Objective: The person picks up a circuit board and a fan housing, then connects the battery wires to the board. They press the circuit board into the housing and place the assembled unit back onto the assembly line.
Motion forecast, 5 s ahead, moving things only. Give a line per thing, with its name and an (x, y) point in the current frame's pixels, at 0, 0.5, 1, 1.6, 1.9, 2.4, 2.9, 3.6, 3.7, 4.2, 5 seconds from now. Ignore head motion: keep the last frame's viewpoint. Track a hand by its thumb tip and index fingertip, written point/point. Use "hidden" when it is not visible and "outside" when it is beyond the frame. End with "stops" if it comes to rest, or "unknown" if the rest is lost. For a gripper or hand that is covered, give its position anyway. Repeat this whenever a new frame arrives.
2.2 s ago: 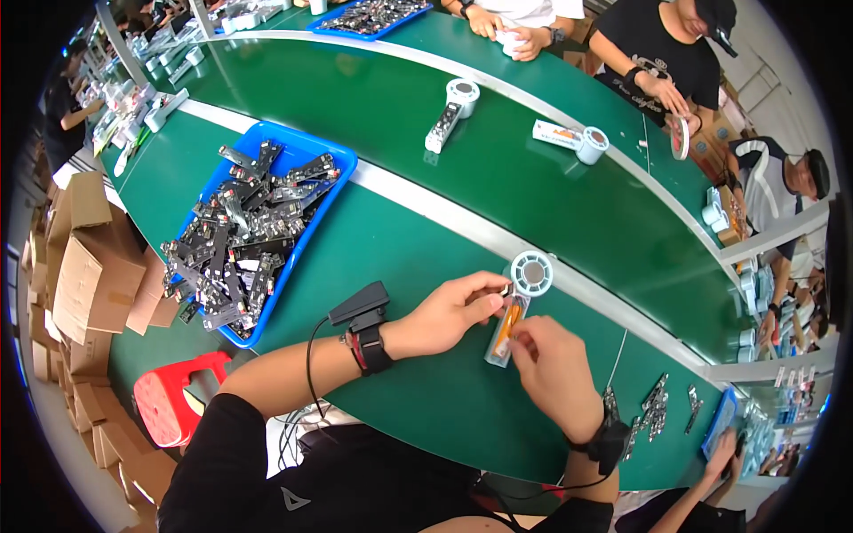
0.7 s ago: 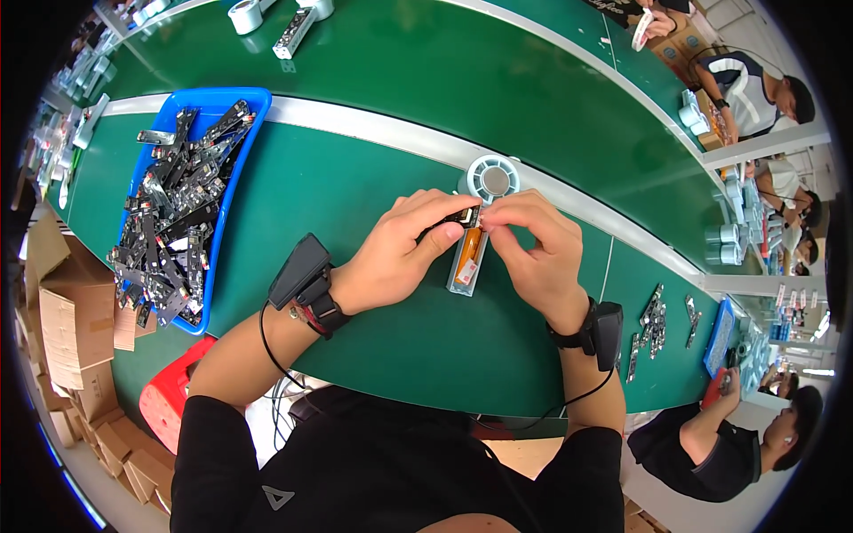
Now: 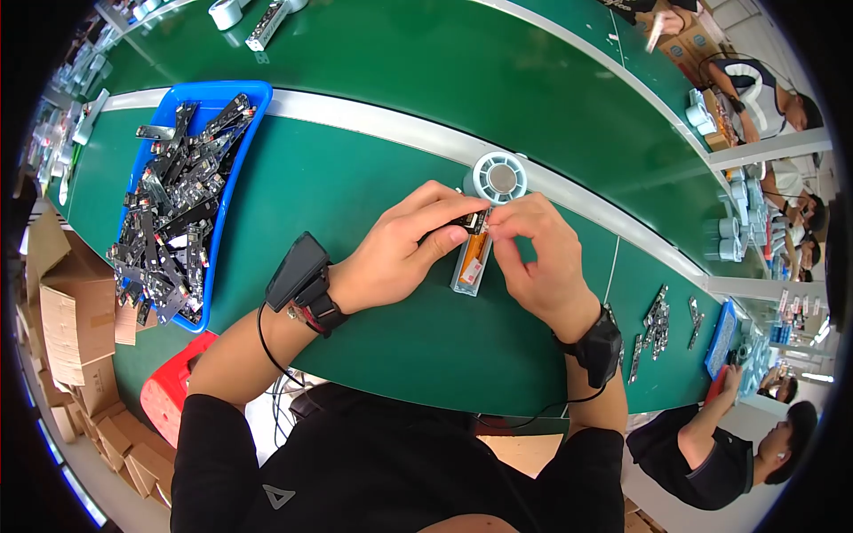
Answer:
black circuit board: (465, 221) (466, 224) (451, 228) (453, 227) (458, 229) (444, 225) (450, 225) (464, 226) (464, 228) (461, 228) (492, 261)
left hand: (461, 235)/(482, 205) (461, 239)/(480, 203) (447, 244)/(463, 208) (442, 240)/(464, 206) (443, 240)/(469, 211) (435, 239)/(480, 219) (446, 239)/(475, 212) (472, 236)/(473, 229) (473, 239)/(473, 227) (471, 237)/(475, 229) (485, 236)/(474, 233)
right hand: (497, 227)/(505, 226) (492, 226)/(514, 223) (488, 221)/(491, 205) (478, 229)/(468, 235) (480, 228)/(468, 235) (480, 243)/(475, 244) (485, 243)/(482, 235) (499, 235)/(497, 223) (499, 238)/(497, 225) (500, 236)/(496, 218) (498, 229)/(505, 218)

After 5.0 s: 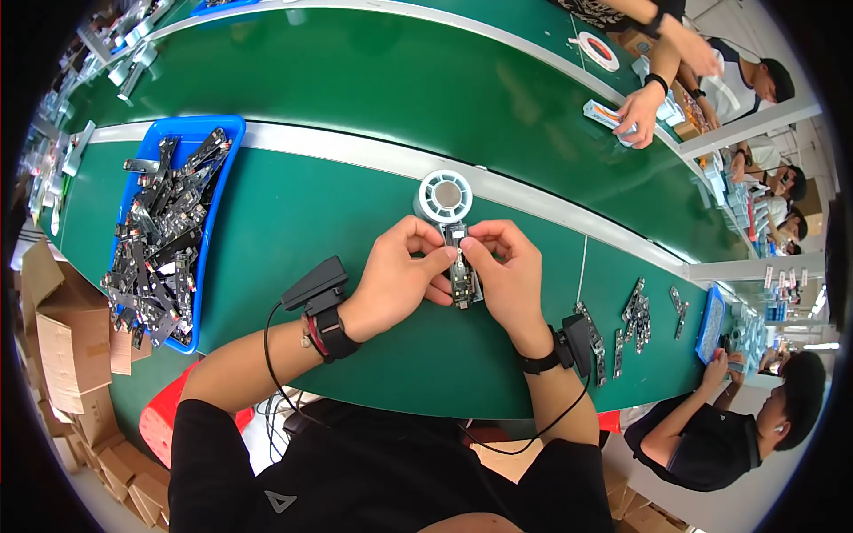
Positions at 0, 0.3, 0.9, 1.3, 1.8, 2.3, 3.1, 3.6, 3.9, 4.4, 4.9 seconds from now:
light blue fan housing with orange battery: (453, 231) (456, 225) (444, 221) (432, 165) (386, 146) (340, 66) (334, 55) (298, 46) (218, 67) stops
black circuit board: (460, 270) (466, 259) (451, 250) (430, 190) (386, 171) (342, 81) (342, 63) (308, 56) (179, 95) stops
light blue fan housing with orange battery: (613, 121) (613, 121) (613, 121) (613, 121) (613, 121) (613, 121) (516, 59) (473, 47) (468, 39) (450, 37) (432, 40)
small white tape strip: hidden hidden hidden hidden hidden hidden outside outside outside outside (446, 75)
left hand: (452, 248)/(442, 246) (453, 251)/(442, 251) (457, 237)/(434, 231) (462, 183)/(444, 177) (454, 169)/(436, 176) (419, 129)/(411, 102) (377, 111)/(376, 103) (376, 116)/(379, 106) (378, 115)/(379, 105) (430, 96)/(422, 94) (459, 96)/(456, 112)
right hand: (465, 240)/(471, 229) (464, 242)/(465, 236) (460, 271)/(476, 257) (458, 206)/(481, 204) (453, 187)/(471, 182) (419, 117)/(428, 100) (533, 74)/(554, 50) (484, 59)/(485, 44) (478, 43)/(486, 45) (471, 35)/(476, 35) (455, 58)/(451, 41)

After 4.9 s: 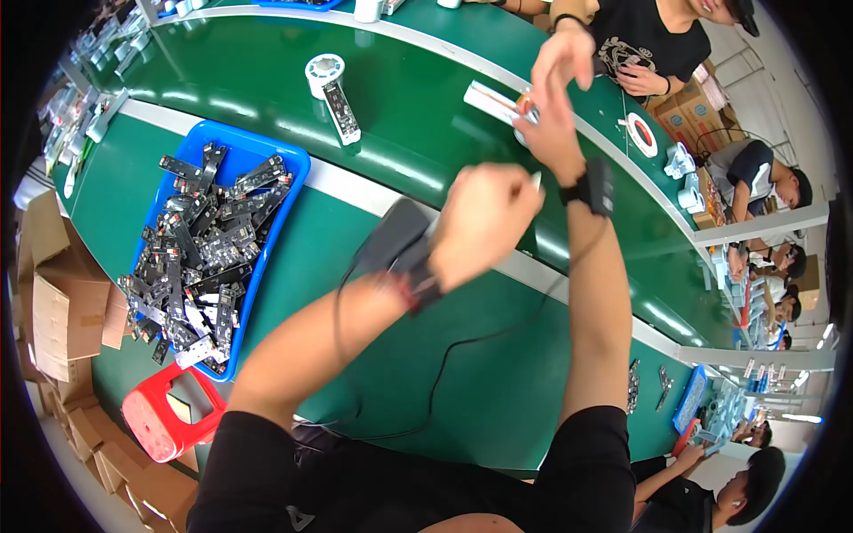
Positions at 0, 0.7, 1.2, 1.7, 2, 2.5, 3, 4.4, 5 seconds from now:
light blue fan housing with orange battery: (508, 111) (494, 325) (483, 320) (478, 313) (488, 315) (509, 305) stops
black circuit board: hidden hidden hidden hidden hidden (596, 394) hidden (484, 324) (479, 325)
small white tape strip: (536, 181) (465, 327) (469, 345) (432, 324) (452, 321) (481, 337) (476, 346) stops
left hand: (534, 192)/(525, 204) (453, 328)/(447, 324) (432, 338)/(443, 302) (435, 335)/(443, 306) (441, 339)/(452, 316) (470, 362)/(483, 345) (462, 386)/(487, 370) (481, 331)/(489, 302) (482, 327)/(495, 296)
right hand: (519, 127)/(519, 109) (497, 319)/(487, 302) (473, 340)/(483, 328) (441, 321)/(451, 294) (505, 295)/(520, 273) (593, 401)/(604, 389) (493, 388)/(499, 367) (515, 314)/(515, 298) (509, 319)/(509, 306)

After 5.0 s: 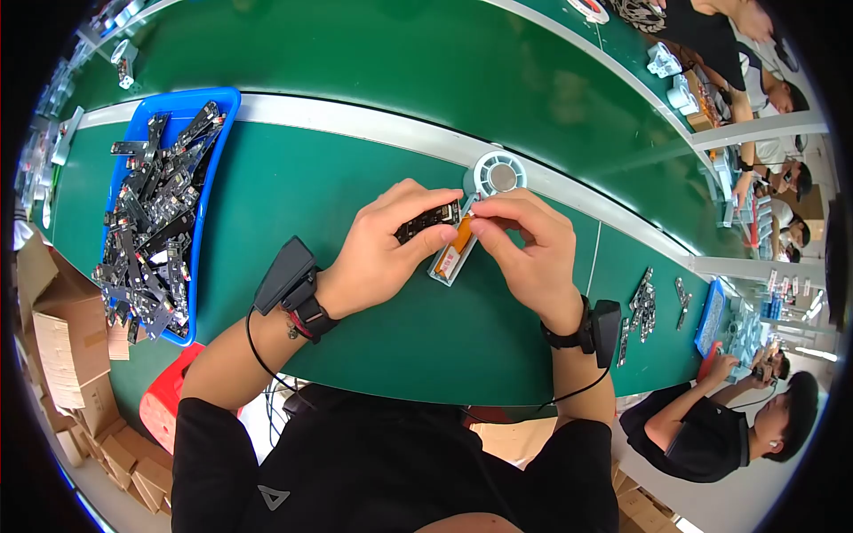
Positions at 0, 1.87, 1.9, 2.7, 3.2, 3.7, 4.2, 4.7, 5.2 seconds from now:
black circuit board: (428, 221) (452, 215) (451, 216) (441, 211) (440, 216) (441, 221) (444, 228) (436, 220) (439, 216)
small white tape strip: (448, 261) (449, 261) (448, 262) (449, 262) (445, 261) (430, 257) (436, 263) (438, 265) (447, 262)
left hand: (449, 236)/(458, 196) (449, 231)/(464, 191) (448, 231)/(464, 192) (438, 225)/(455, 192) (431, 227)/(452, 198) (433, 232)/(457, 204) (435, 238)/(461, 211) (434, 238)/(472, 222) (442, 234)/(472, 207)
right hand: (479, 222)/(476, 205) (480, 211)/(490, 204) (480, 213)/(490, 205) (474, 207)/(475, 193) (468, 215)/(470, 207) (463, 222)/(473, 210) (466, 228)/(481, 221) (468, 236)/(494, 225) (480, 228)/(492, 214)

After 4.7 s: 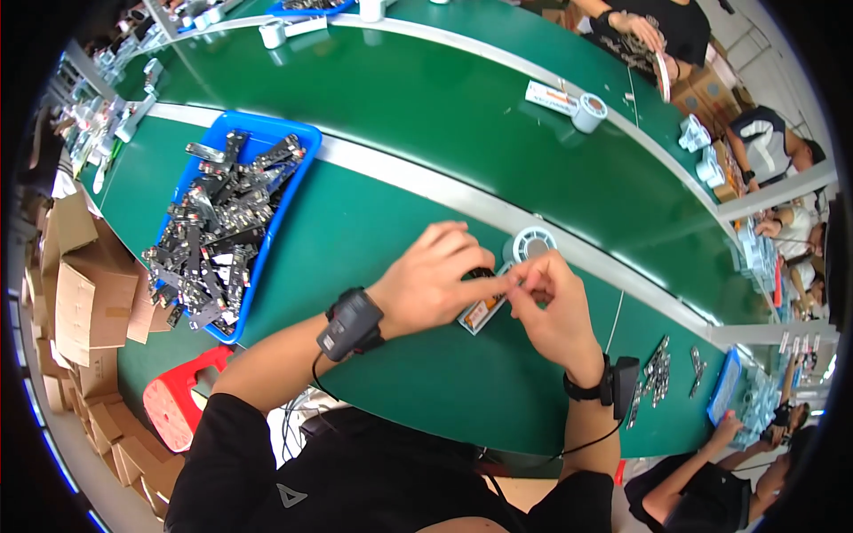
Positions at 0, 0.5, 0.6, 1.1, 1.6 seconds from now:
light blue fan housing with orange battery: (508, 277) (505, 274) (519, 274) (527, 274) (532, 270)
black circuit board: (481, 274) (484, 272) (498, 275) (514, 273) (519, 270)
left hand: (477, 290)/(512, 279) (484, 288)/(513, 267) (499, 287)/(516, 261) (528, 285)/(530, 277) (531, 282)/(523, 275)
right hand: (507, 292)/(530, 285) (517, 287)/(529, 275) (528, 289)/(533, 276) (539, 277)/(539, 268) (540, 281)/(541, 274)

